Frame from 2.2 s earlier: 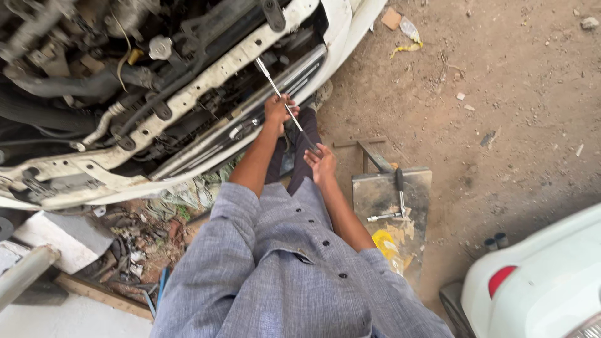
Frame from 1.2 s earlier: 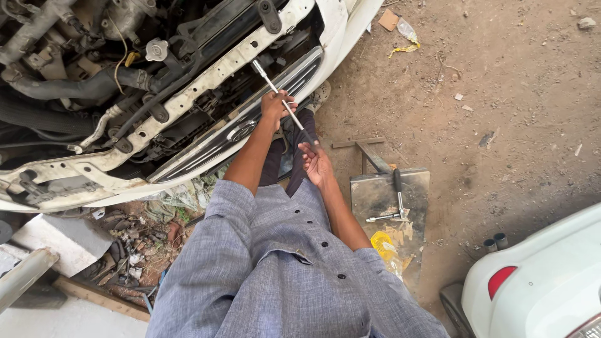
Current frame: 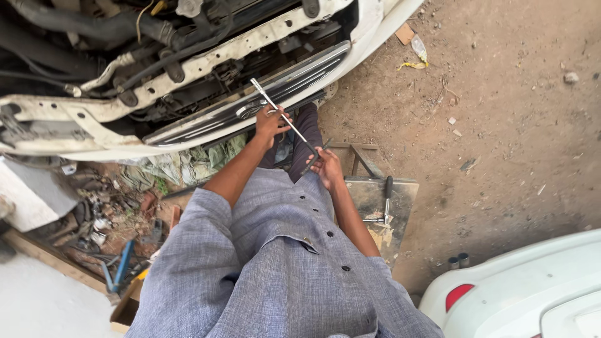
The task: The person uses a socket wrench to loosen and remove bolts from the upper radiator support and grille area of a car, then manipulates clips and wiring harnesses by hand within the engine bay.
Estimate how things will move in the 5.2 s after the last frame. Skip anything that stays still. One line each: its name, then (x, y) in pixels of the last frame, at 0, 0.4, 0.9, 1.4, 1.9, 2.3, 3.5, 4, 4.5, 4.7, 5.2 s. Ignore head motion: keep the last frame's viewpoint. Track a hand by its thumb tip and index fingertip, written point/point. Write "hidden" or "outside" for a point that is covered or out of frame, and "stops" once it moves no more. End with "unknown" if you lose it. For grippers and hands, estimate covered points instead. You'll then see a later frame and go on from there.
long T-handle socket wrench: (285, 118) (272, 109) (270, 108) (269, 106) (270, 106) (269, 105) (266, 105) stops
left hand: (281, 109)/(282, 109) (272, 102)/(273, 101) (268, 98)/(269, 99) (267, 97)/(268, 97) (267, 96)/(268, 98) (268, 97)/(268, 98) (283, 160)/(283, 156) (281, 162)/(280, 158) (278, 155)/(281, 151) (283, 156)/(283, 151) (299, 146)/(291, 151)
right hand: (321, 149)/(316, 149) (299, 145)/(294, 148) (296, 140)/(292, 144) (296, 139)/(290, 143) (296, 139)/(291, 143) (295, 139)/(290, 144) (288, 141)/(307, 126) (287, 148)/(296, 140) (291, 153)/(302, 149) (295, 151)/(299, 151) (291, 159)/(287, 155)

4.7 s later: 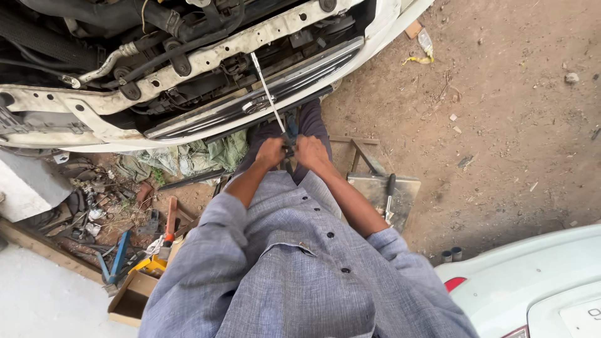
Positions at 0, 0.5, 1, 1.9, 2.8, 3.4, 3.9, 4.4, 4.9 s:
left hand: (285, 150)/(285, 145) (302, 141)/(293, 146) (292, 156)/(294, 135) (282, 156)/(274, 149) (300, 154)/(295, 146) (273, 161)/(274, 147) (300, 158)/(302, 139) (296, 156)/(291, 144) (278, 158)/(278, 159)
right hand: (298, 147)/(302, 146) (294, 155)/(290, 151) (308, 135)/(311, 121) (291, 151)/(292, 148) (294, 143)/(291, 139) (299, 145)/(304, 147) (284, 156)/(284, 151) (299, 143)/(302, 140) (299, 139)/(304, 134)

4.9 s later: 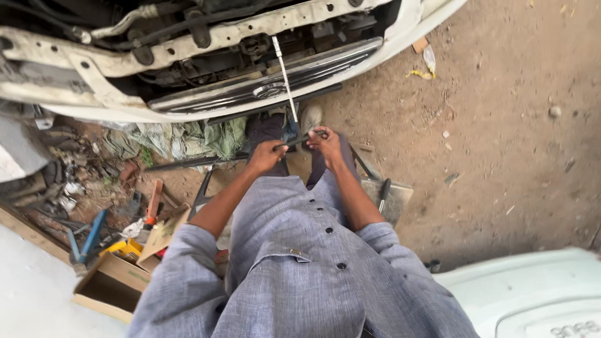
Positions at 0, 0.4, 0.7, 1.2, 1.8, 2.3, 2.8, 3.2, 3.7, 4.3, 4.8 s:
long T-handle socket wrench: (287, 88) (292, 86) (284, 84) (286, 81) (289, 81) (296, 84) (303, 81) (297, 88) (299, 90) (295, 90) (295, 92)
left hand: (287, 147)/(287, 148) (284, 141)/(284, 133) (296, 140)/(290, 134) (285, 122)/(311, 125) (315, 139)/(294, 133) (315, 128)/(309, 123) (304, 125)/(320, 125) (321, 144)/(300, 139) (321, 143)/(310, 134) (306, 141)/(297, 141) (308, 147)/(302, 142)
right hand: (311, 132)/(315, 127) (314, 130)/(322, 128) (298, 140)/(310, 136) (317, 125)/(323, 117) (314, 134)/(316, 130) (308, 139)/(309, 134) (304, 109)/(305, 101) (302, 108)/(299, 103) (303, 106)/(302, 105) (297, 108)/(297, 107) (296, 106)/(296, 104)

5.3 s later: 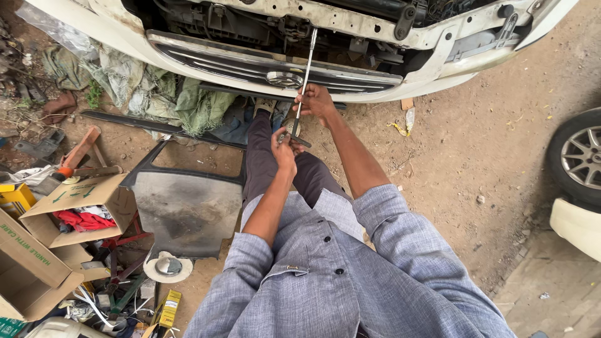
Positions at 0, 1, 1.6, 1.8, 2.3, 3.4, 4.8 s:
long T-handle socket wrench: (305, 83) (297, 96) (291, 90) (289, 86) (291, 85) (293, 82) (293, 81)
left hand: (290, 137)/(286, 131) (296, 148)/(295, 146) (295, 143)/(295, 142) (293, 138)/(294, 137) (293, 136)/(293, 135) (292, 135)/(292, 135) (289, 132)/(287, 131)
right hand: (298, 95)/(299, 94) (291, 112)/(294, 112) (286, 106)/(288, 104) (284, 101)/(286, 102) (285, 99)/(288, 99) (285, 98)/(287, 99) (287, 93)/(285, 92)

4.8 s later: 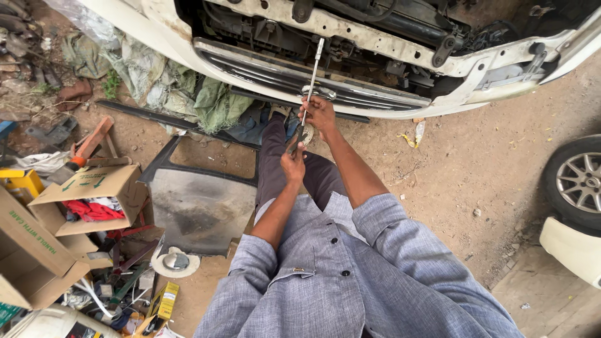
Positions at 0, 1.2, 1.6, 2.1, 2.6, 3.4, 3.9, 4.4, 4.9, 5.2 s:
left hand: (300, 142)/(297, 139) (284, 139)/(293, 140) (287, 139)/(293, 139) (272, 133)/(288, 136) (277, 133)/(291, 136) (286, 138)/(292, 139) (263, 136)/(280, 142) stops
right hand: (303, 102)/(301, 101) (299, 101)/(299, 102) (299, 101)/(299, 101) (297, 106)/(297, 105) (297, 104)/(297, 103) (296, 134)/(297, 134) (289, 138)/(294, 133) (310, 138)/(316, 146) (311, 137)/(316, 149) (310, 141)/(316, 154)

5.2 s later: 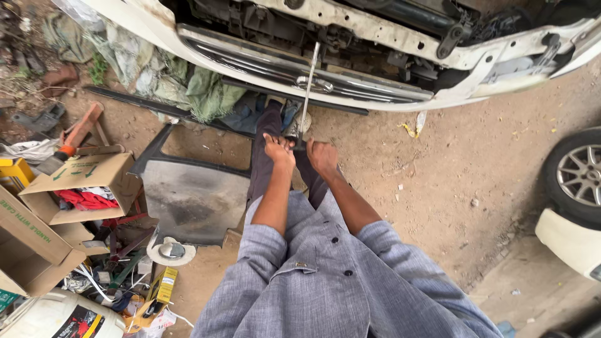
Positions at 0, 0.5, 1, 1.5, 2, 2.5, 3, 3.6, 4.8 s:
left hand: (263, 134)/(274, 142) (261, 130)/(273, 137) (264, 132)/(276, 145) (259, 131)/(272, 138) (280, 135)/(290, 141) (250, 128)/(260, 136) (286, 139)/(278, 129) (299, 132)/(295, 128) (303, 147)/(291, 135)
right hand: (309, 139)/(315, 153) (309, 133)/(314, 145) (303, 135)/(309, 148) (313, 129)/(313, 142) (330, 126)/(330, 139) (298, 129)/(305, 143) (291, 142)/(297, 147) (295, 148)/(299, 147) (295, 105)/(295, 101)

